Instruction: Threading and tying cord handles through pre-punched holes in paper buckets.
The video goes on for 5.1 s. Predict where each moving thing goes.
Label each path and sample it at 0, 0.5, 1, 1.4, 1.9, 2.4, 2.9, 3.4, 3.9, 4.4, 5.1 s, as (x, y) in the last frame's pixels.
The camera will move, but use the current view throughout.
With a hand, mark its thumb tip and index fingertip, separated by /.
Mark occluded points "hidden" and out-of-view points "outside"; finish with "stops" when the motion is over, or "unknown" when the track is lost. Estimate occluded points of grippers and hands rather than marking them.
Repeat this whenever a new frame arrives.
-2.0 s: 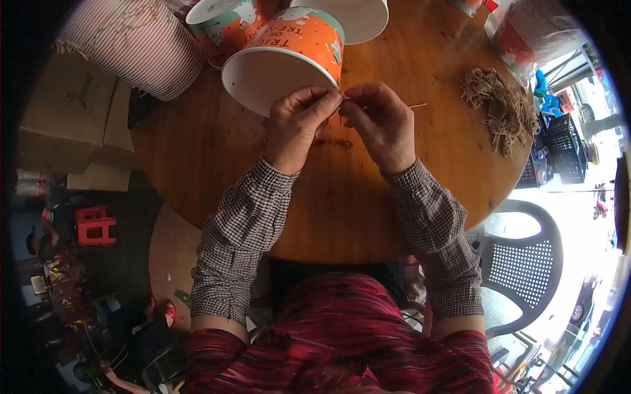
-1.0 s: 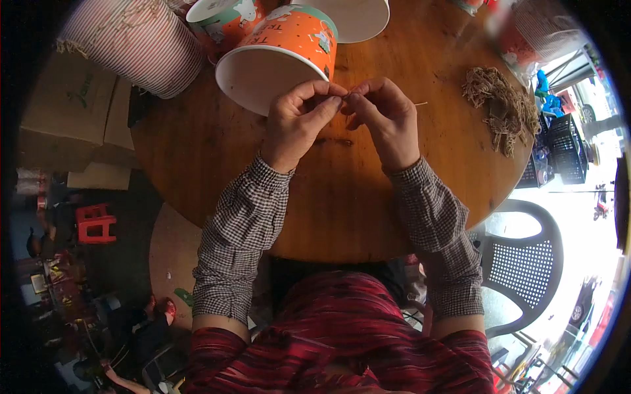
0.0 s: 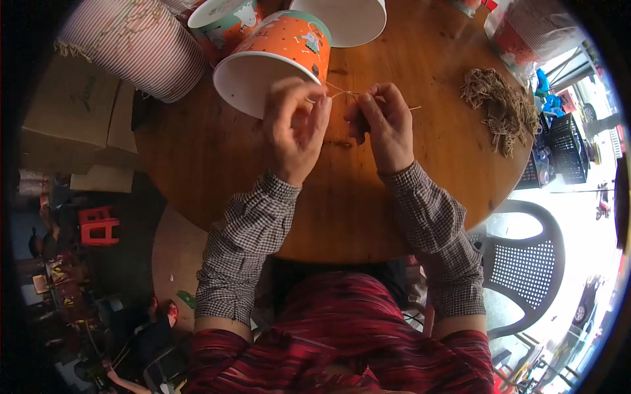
orange Halloween paper bucket: (275, 61) (284, 63) (279, 63) (282, 63) (281, 65) (342, 45) (351, 50) (356, 78) (328, 90) (321, 64) (321, 64)
thin twine cord: (353, 95) (343, 103) (337, 106) (338, 104) (335, 108) (325, 149) (318, 148) (311, 145) (263, 89) (334, 64) (340, 70)
left hand: (323, 94)/(321, 91) (328, 94)/(345, 98) (323, 96)/(336, 104) (336, 105)/(349, 103) (339, 111)/(347, 111) (333, 102)/(343, 106) (315, 94)/(328, 95) (269, 84)/(279, 86) (250, 72)/(256, 84) (318, 127)/(333, 115) (361, 135)/(360, 139)
right hand: (366, 92)/(367, 96) (349, 111)/(350, 108) (333, 130)/(333, 121) (354, 109)/(352, 103) (345, 153)/(343, 152) (329, 216)/(331, 217) (327, 208)/(334, 213) (364, 222)/(347, 223) (472, 86)/(450, 57) (416, 95)/(396, 64) (413, 80)/(400, 81)

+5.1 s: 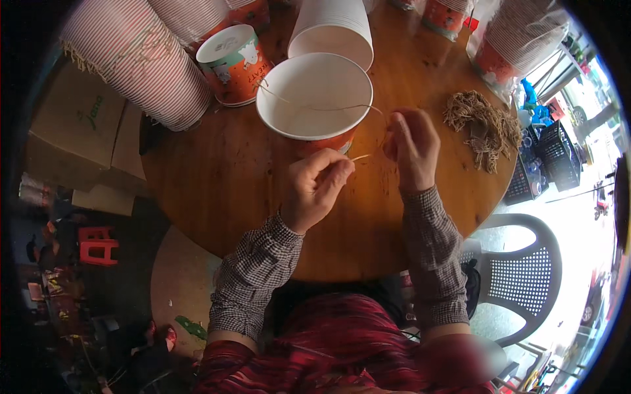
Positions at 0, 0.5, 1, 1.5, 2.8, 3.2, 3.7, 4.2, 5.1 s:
orange Halloween paper bucket: (315, 102) (315, 102) (315, 102) (315, 102) (309, 111) (304, 114) (304, 115) (318, 110) (331, 187)
thin twine cord: (330, 108) (331, 111) (332, 112) (334, 112) (339, 86) (334, 88) (335, 90) (362, 95) (316, 185)
left hand: (350, 164)/(349, 168) (343, 155)/(339, 158) (335, 153)/(332, 166) (343, 157)/(338, 156) (326, 132)/(329, 111) (320, 135)/(322, 114) (323, 138)/(324, 118) (321, 144)/(316, 136) (344, 223)/(342, 219)
right hand: (394, 113)/(384, 114) (352, 159)/(349, 159) (351, 161)/(350, 160) (352, 160)/(351, 153) (355, 121)/(345, 118) (341, 128)/(336, 123) (337, 131)/(335, 130) (360, 127)/(365, 116) (352, 227)/(352, 206)

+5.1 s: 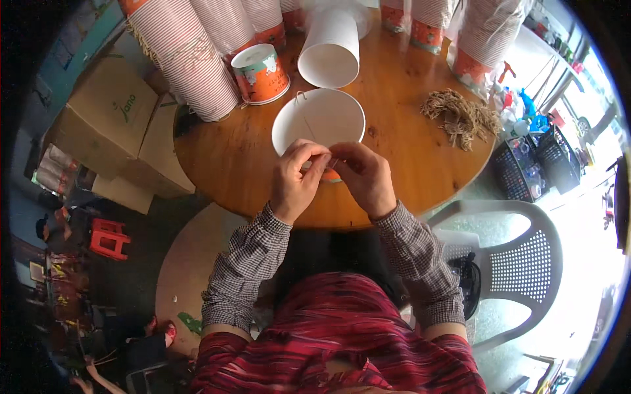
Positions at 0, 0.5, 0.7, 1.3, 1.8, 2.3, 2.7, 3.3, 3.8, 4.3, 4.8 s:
orange Halloween paper bucket: (318, 128) (318, 164) (316, 169) (320, 273) (328, 288) (331, 295) (333, 298) (332, 293) stops
thin twine cord: (310, 128) (316, 158) (317, 163) (329, 262) (335, 274) (333, 275) (335, 276) (330, 272) (327, 274) (335, 278) (330, 281)
left hand: (328, 153)/(326, 150) (328, 183)/(334, 177) (328, 186)/(333, 181) (331, 310)/(331, 300) (329, 299)/(331, 296) (340, 293)/(342, 286) (332, 292)/(336, 289) (329, 286)/(329, 281) (330, 292)/(331, 286) (336, 297)/(338, 291) (329, 291)/(327, 285)
right hand: (336, 163)/(336, 148) (335, 183)/(338, 163) (340, 183)/(341, 168) (335, 288)/(333, 284) (375, 277)/(371, 273) (348, 296)/(347, 283) (350, 293)/(347, 279) (343, 293)/(342, 280) (341, 291)/(345, 283) (354, 292)/(357, 288) (365, 289)/(364, 279)

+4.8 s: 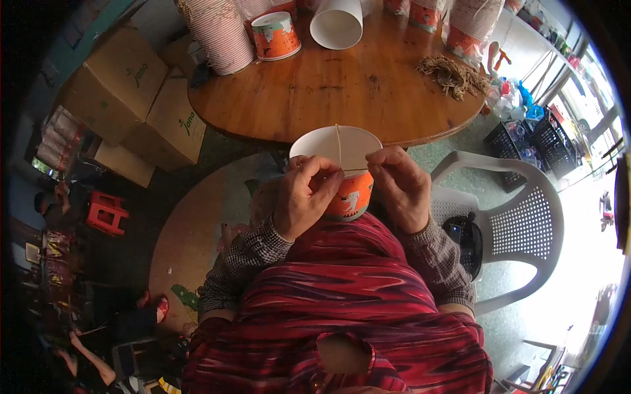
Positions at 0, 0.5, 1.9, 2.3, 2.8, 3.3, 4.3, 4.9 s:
orange Halloween paper bucket: (339, 171) (333, 170) (357, 177) (347, 170) stops
thin twine cord: (340, 160) (344, 159) (357, 164) (337, 155) (345, 159) (352, 146) (351, 151) (351, 153)
left hand: (338, 176)/(337, 168) (347, 176)/(343, 171) (345, 172)/(348, 164) (328, 159)/(323, 159) (324, 158)/(331, 164) (343, 177)/(349, 175) (339, 169)/(340, 168) (338, 167)/(340, 166)
right hand: (375, 166)/(374, 154) (381, 165)/(381, 158) (371, 164)/(372, 157) (371, 168)/(372, 161) (363, 175)/(362, 164) (353, 175)/(354, 163) (355, 174)/(356, 168) (355, 179)/(359, 173)

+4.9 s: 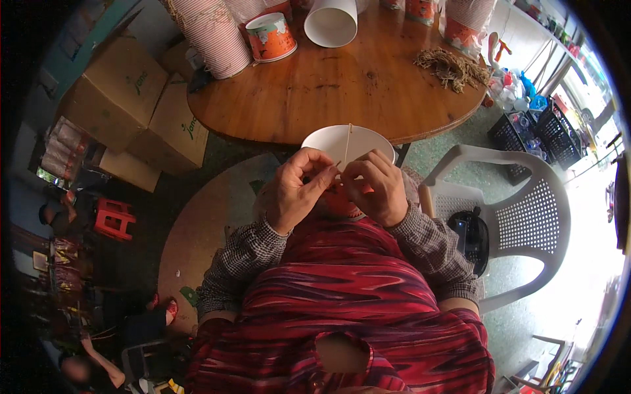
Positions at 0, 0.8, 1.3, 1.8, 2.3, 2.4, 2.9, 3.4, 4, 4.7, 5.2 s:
orange Halloween paper bucket: (346, 170) (348, 172) (348, 172) (347, 172) (347, 171) (347, 171) (348, 171) (348, 172) (349, 171) (361, 171) (339, 166)
left hand: (333, 167)/(336, 165) (335, 170)/(341, 173) (331, 160)/(340, 161) (331, 166)/(339, 163) (334, 172)/(334, 169) (334, 173)/(333, 170) (338, 181)/(336, 180) (336, 177)/(334, 177) (350, 171)/(340, 158) (340, 166)/(340, 158) (335, 166)/(329, 163)
right hand: (352, 179)/(355, 172) (352, 169)/(353, 164) (349, 175)/(351, 161) (355, 167)/(353, 161) (357, 167)/(355, 161) (357, 166)/(356, 160) (360, 162)/(360, 156) (359, 161)/(356, 158) (355, 160)/(358, 152) (363, 161)/(362, 152) (366, 135)/(369, 134)

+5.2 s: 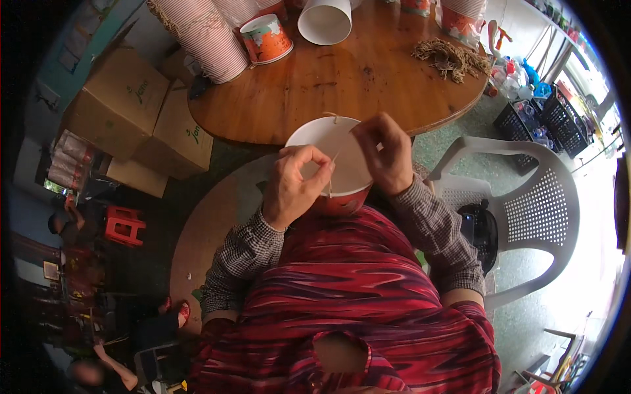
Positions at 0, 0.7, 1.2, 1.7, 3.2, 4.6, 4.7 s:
orange Halloween paper bucket: (334, 165) (345, 170) (339, 170) (340, 171) (291, 99) (256, 31) (261, 37)
thin twine cord: (340, 149) (379, 151) (350, 168) (349, 167) hidden (254, 50) (258, 60)
left hand: (330, 166)/(324, 164) (338, 178)/(334, 173) (338, 180)/(335, 172) (341, 179)/(339, 174) (283, 130)/(280, 118) (288, 84)/(285, 80) (294, 84)/(292, 80)
right hand: (360, 133)/(363, 132) (401, 126)/(401, 127) (354, 162)/(346, 158) (348, 154)/(341, 153) (380, 131)/(375, 116) (246, 18)/(250, 14) (253, 24)/(257, 20)

